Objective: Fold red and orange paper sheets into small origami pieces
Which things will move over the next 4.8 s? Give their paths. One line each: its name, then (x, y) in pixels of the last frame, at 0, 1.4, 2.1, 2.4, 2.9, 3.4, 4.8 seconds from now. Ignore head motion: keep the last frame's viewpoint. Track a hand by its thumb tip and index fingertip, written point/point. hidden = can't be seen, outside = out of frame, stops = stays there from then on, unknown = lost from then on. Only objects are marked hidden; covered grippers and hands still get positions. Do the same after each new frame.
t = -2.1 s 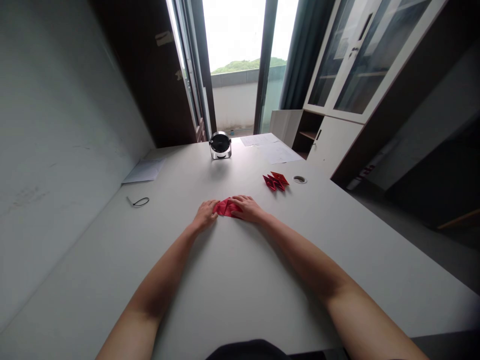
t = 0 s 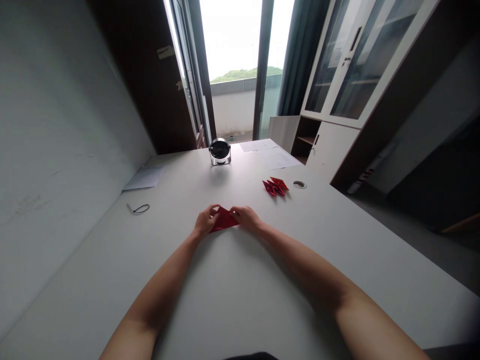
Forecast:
red origami paper: (223, 220) (226, 213) (220, 211) (220, 210) (221, 215) stops
right hand: (231, 213)/(230, 215) (226, 220)/(228, 205) (226, 222)/(224, 209) (227, 222)/(225, 209) (227, 222)/(221, 210) (228, 220)/(221, 214) (235, 217)/(227, 212)

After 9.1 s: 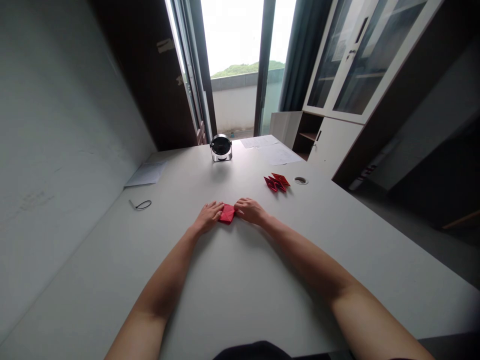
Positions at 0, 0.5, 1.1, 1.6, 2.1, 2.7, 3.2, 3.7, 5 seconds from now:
left hand: (221, 212)/(225, 205) (219, 212)/(225, 206) (215, 210)/(222, 206) (214, 210)/(219, 209) (218, 213)/(221, 211) (218, 211)/(216, 214) (219, 212)/(215, 215) (220, 212)/(223, 207) (225, 218)/(231, 209)
right hand: (238, 211)/(236, 212) (236, 211)/(235, 213) (236, 212)/(235, 213) (235, 212)/(236, 213) (234, 209)/(236, 212) (233, 208)/(237, 210) (232, 210)/(232, 204) (232, 211)/(230, 209) (244, 201)/(245, 203)

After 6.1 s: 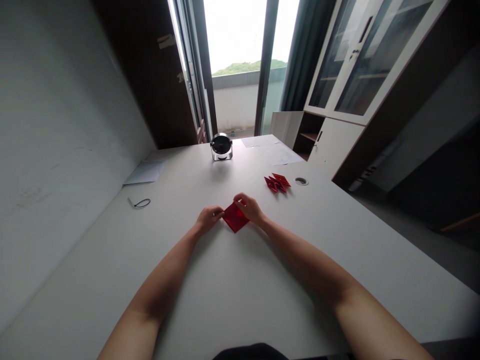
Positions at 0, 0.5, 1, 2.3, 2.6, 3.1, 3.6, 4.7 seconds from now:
red origami paper: (235, 217) (228, 200) (229, 200) (228, 204) (228, 206) (226, 214) (225, 219) (224, 212)
left hand: (223, 214)/(225, 215) (218, 204)/(218, 206) (218, 204)/(218, 205) (222, 208)/(221, 206) (223, 209)/(223, 204) (224, 210)/(224, 204) (226, 210)/(226, 212) (220, 205)/(220, 208)
right hand: (238, 203)/(234, 202) (236, 201)/(235, 197) (232, 208)/(230, 207) (234, 205)/(235, 204) (234, 205)/(232, 201) (232, 211)/(229, 209) (229, 211)/(229, 213) (236, 201)/(237, 206)

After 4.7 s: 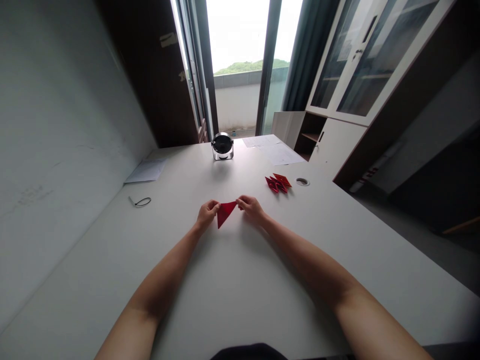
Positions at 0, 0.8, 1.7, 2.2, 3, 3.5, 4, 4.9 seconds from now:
right hand: (237, 201)/(238, 205) (231, 209)/(230, 210) (232, 206)/(232, 212) (236, 200)/(239, 210) (232, 206)/(231, 211) (232, 207)/(231, 212) (232, 206)/(230, 212) (234, 208)/(236, 206)

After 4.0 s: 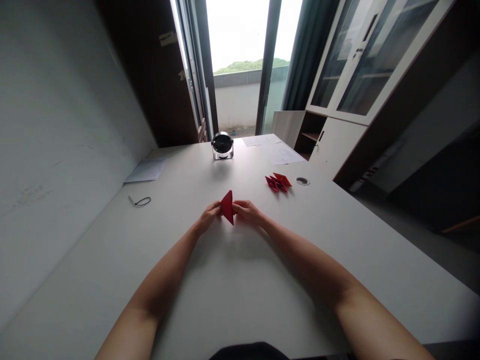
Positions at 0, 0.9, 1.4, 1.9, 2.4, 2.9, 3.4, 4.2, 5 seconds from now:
left hand: (224, 206)/(227, 208) (225, 205)/(228, 206) (218, 205)/(218, 203) (224, 208)/(222, 201) (223, 211)/(228, 201) (224, 209)/(227, 201) (225, 207)/(228, 203) (225, 207)/(226, 211) (225, 207)/(224, 213)
right hand: (232, 206)/(230, 211) (235, 207)/(237, 206) (236, 206)/(238, 203) (237, 205)/(238, 202) (234, 206)/(233, 204) (234, 203)/(233, 201) (233, 206)/(233, 208) (231, 209)/(232, 213) (231, 206)/(239, 212)

